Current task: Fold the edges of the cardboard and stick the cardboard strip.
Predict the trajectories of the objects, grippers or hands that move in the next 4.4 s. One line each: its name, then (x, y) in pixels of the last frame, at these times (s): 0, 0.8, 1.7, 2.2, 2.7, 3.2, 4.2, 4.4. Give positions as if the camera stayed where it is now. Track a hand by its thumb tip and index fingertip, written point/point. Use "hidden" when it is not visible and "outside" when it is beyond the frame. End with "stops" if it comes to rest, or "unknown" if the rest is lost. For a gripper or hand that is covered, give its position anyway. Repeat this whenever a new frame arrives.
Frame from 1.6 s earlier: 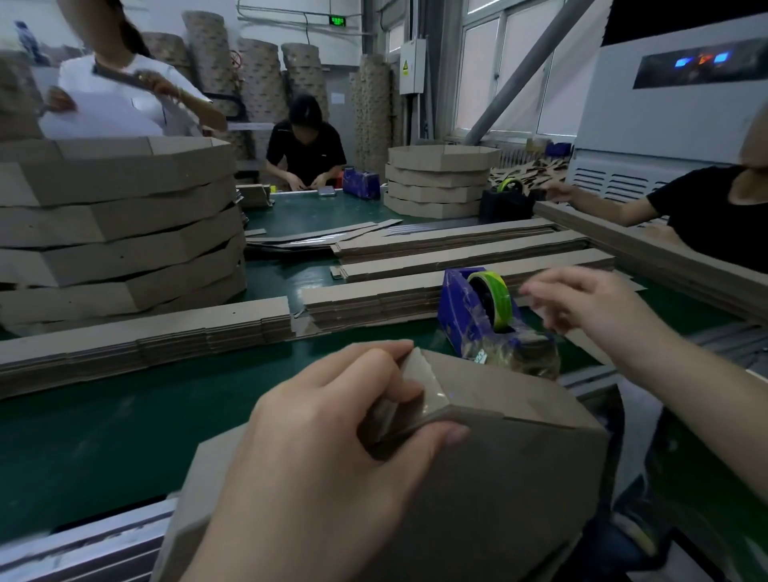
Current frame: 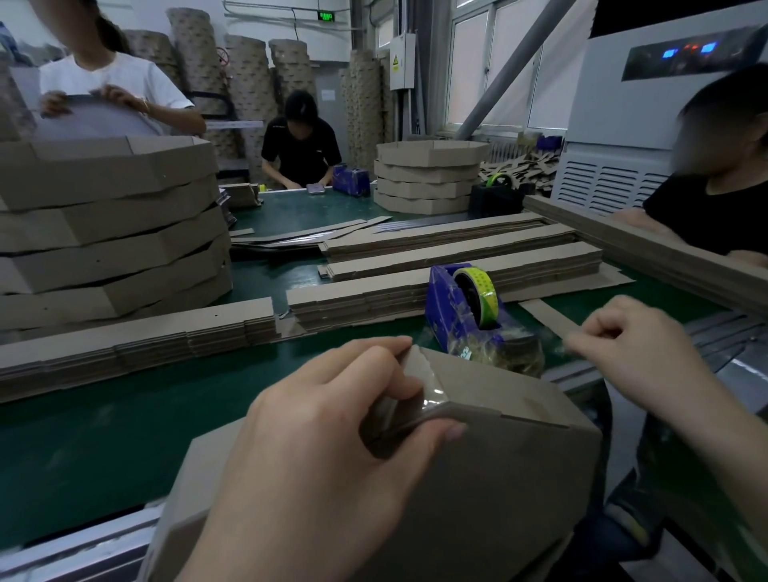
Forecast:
octagonal cardboard tray: (414, 484) (411, 499) (422, 503) (433, 496) (425, 500) (426, 499) (370, 495) (348, 491)
piece of clear tape: hidden (415, 354) (434, 375) (443, 371) (433, 379) (423, 384) hidden hidden
left hand: (447, 386)/(424, 348) (467, 446)/(376, 390) (479, 453)/(441, 417) (512, 464)/(466, 436) (512, 471)/(470, 426) (500, 469)/(456, 429) (415, 451)/(403, 347) (340, 441)/(345, 363)
right hand: (553, 335)/(576, 355) (423, 351)/(451, 369) (440, 370)/(472, 390) (407, 343)/(482, 395) (408, 356)/(437, 396) (424, 383)/(444, 411) (408, 334)/(376, 365) (492, 430)/(428, 366)

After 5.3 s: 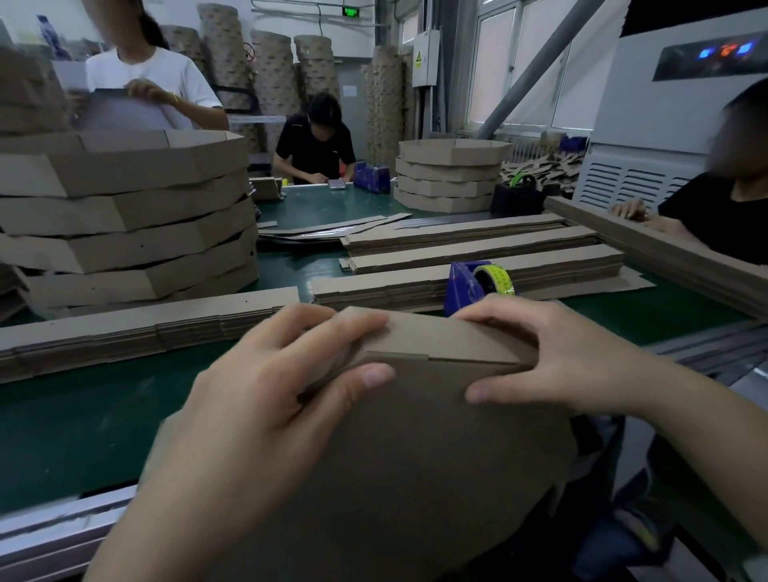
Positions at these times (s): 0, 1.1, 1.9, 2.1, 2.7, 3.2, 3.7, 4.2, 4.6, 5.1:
octagonal cardboard tray: (378, 456) (417, 460) (425, 459) (427, 461) (425, 463) (423, 464) (424, 460) (419, 462) (411, 467) (410, 470)
piece of clear tape: hidden hidden hidden (551, 358) (470, 367) (462, 388) (455, 387) (453, 393) (438, 397) (414, 401)
left hand: (385, 371)/(393, 309) (442, 382)/(469, 355) (443, 384)/(466, 358) (447, 384)/(470, 358) (451, 389)/(453, 372) (453, 393)/(456, 374) (451, 380)/(468, 361) (486, 380)/(447, 392) (463, 390)/(440, 396) (507, 437)/(446, 358)
right hand: (464, 406)/(435, 326) (542, 289)/(531, 299) (559, 349)/(567, 355) (557, 357)/(582, 383) (473, 377)/(474, 385) (475, 391)/(458, 421) (467, 409)/(437, 409) (467, 415)/(438, 429) (553, 337)/(528, 348) (475, 337)/(441, 362)

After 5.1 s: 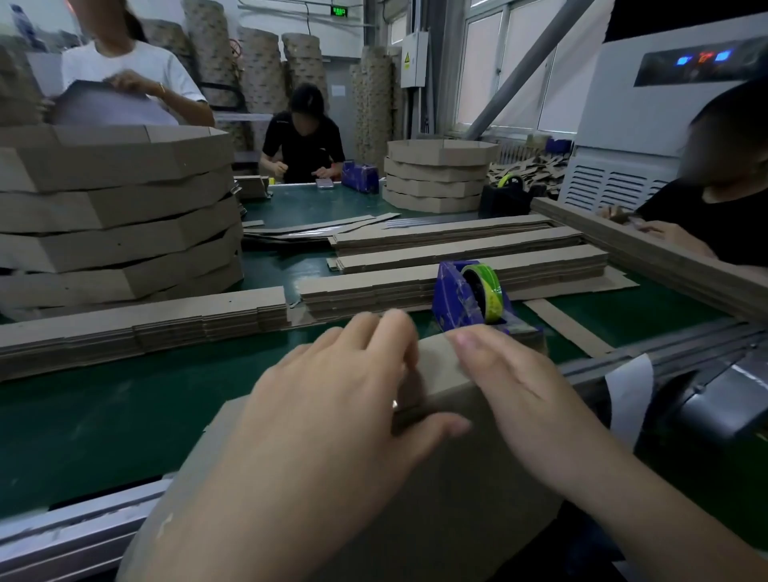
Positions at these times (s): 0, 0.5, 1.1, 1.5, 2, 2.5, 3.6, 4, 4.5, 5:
octagonal cardboard tray: (396, 474) (403, 461) (400, 452) (402, 458) (395, 462) (397, 468) (409, 469) (406, 469) stops
piece of clear tape: hidden hidden hidden hidden hidden hidden (461, 378) (450, 387) (449, 387) (446, 393)
left hand: (495, 439)/(433, 358) (381, 383)/(391, 329) (437, 375)/(458, 349) (430, 383)/(451, 356) (426, 383)/(447, 352) (434, 381)/(452, 352) (442, 385)/(453, 360) (447, 389)/(441, 368) (466, 359)/(454, 379) (475, 376)/(436, 389)
right hand: (463, 336)/(429, 362) (526, 310)/(497, 311) (472, 333)/(448, 327) (535, 301)/(526, 320) (519, 317)/(519, 322) (548, 350)/(558, 360) (488, 391)/(458, 403) (466, 390)/(444, 412) (463, 406)/(433, 405) (455, 411)/(432, 429)

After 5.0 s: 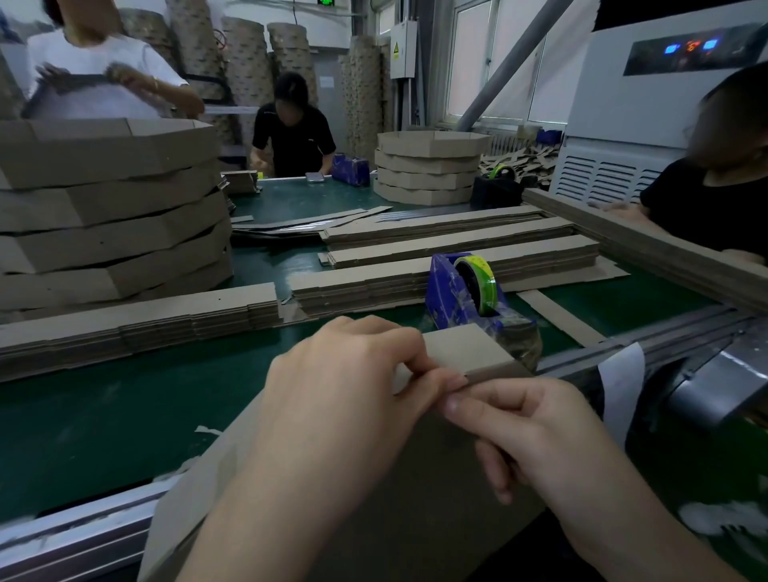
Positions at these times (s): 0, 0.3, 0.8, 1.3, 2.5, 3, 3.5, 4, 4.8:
octagonal cardboard tray: (396, 468) (384, 468) (382, 472) (388, 455) (382, 465) (386, 462) (387, 460) (381, 461) (384, 454)
piece of clear tape: (439, 390) (420, 389) (390, 386) hidden hidden hidden hidden hidden hidden
left hand: (469, 373)/(429, 386) (459, 380)/(419, 392) (429, 457)/(431, 371) (414, 394)/(412, 315) (434, 383)/(457, 356) (432, 384)/(454, 356) (432, 382)/(450, 358) (425, 381)/(441, 358) (431, 378)/(444, 358)
right hand: (449, 409)/(426, 427) (437, 420)/(441, 465) (485, 333)/(456, 334) (526, 318)/(494, 317) (471, 326)/(445, 334) (472, 321)/(446, 333) (501, 295)/(471, 310) (513, 308)/(508, 318) (530, 342)/(543, 371)

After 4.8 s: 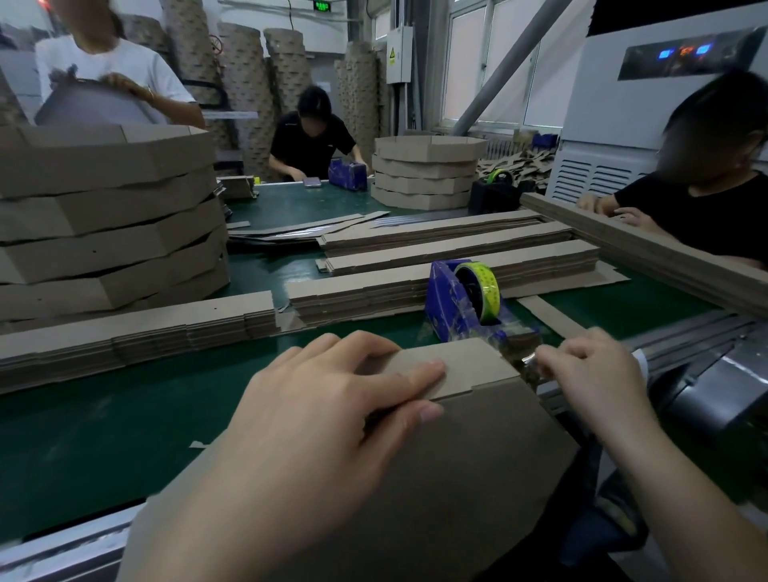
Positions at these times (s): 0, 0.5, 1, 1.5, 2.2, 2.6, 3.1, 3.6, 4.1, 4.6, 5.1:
octagonal cardboard tray: (386, 476) (391, 480) (393, 488) (393, 491) (376, 483) (376, 483) (372, 478) (371, 477) (375, 475) (379, 467) (377, 467)
piece of clear tape: (528, 360) (486, 399) (441, 413) (441, 416) hidden hidden hidden hidden hidden hidden hidden
piece of clear tape: hidden hidden hidden hidden hidden hidden hidden hidden hidden (534, 354) (541, 315)
left hand: (434, 396)/(447, 372) (433, 416)/(443, 370) (437, 431)/(439, 392) (457, 385)/(443, 394) (450, 402)/(420, 407) (431, 428)/(423, 386) (423, 430)/(415, 386) (425, 432)/(414, 392) (424, 426)/(417, 386) (422, 421)/(418, 384) (408, 428)/(417, 370)
right hand: (533, 351)/(546, 381) (518, 429)/(481, 409) (455, 424)/(422, 440) (450, 451)/(409, 454) (424, 483)/(416, 508) (557, 296)/(545, 315) (505, 324)/(505, 327) (509, 325)/(510, 330) (512, 312)/(515, 318) (540, 359)/(533, 356) (545, 323)/(541, 313)

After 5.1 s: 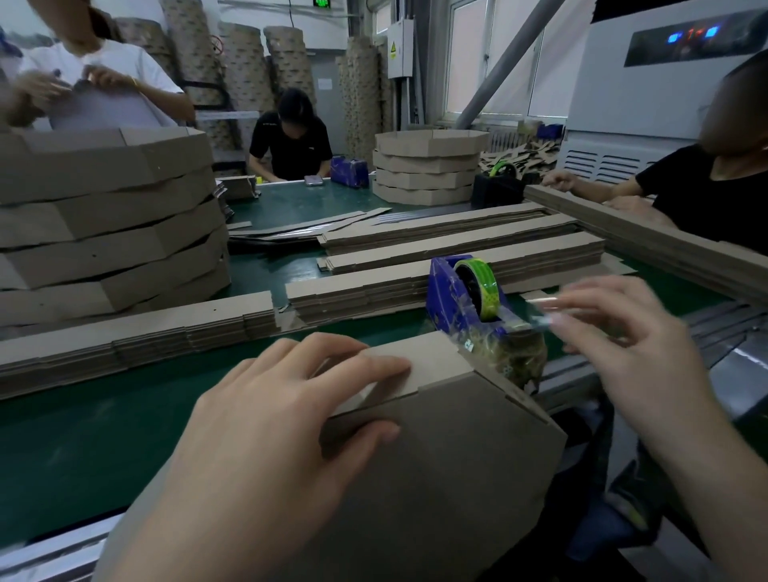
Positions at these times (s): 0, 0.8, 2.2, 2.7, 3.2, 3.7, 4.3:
octagonal cardboard tray: (370, 470) (359, 476) (345, 478) (350, 475) stops
piece of clear tape: (540, 311) (401, 343) (402, 393) (407, 391) (396, 383) (411, 391) (410, 388)
left hand: (401, 430)/(411, 370) (409, 458)/(401, 379) (384, 454)/(413, 381) (387, 444)/(402, 399) (381, 438)/(395, 396) (398, 443)/(410, 407) (399, 440)/(408, 405)
right hand: (544, 319)/(540, 309) (403, 368)/(378, 329) (387, 379)/(449, 404) (412, 380)/(460, 416) (462, 372)/(515, 401) (523, 309)/(518, 321) (518, 320)/(519, 322)

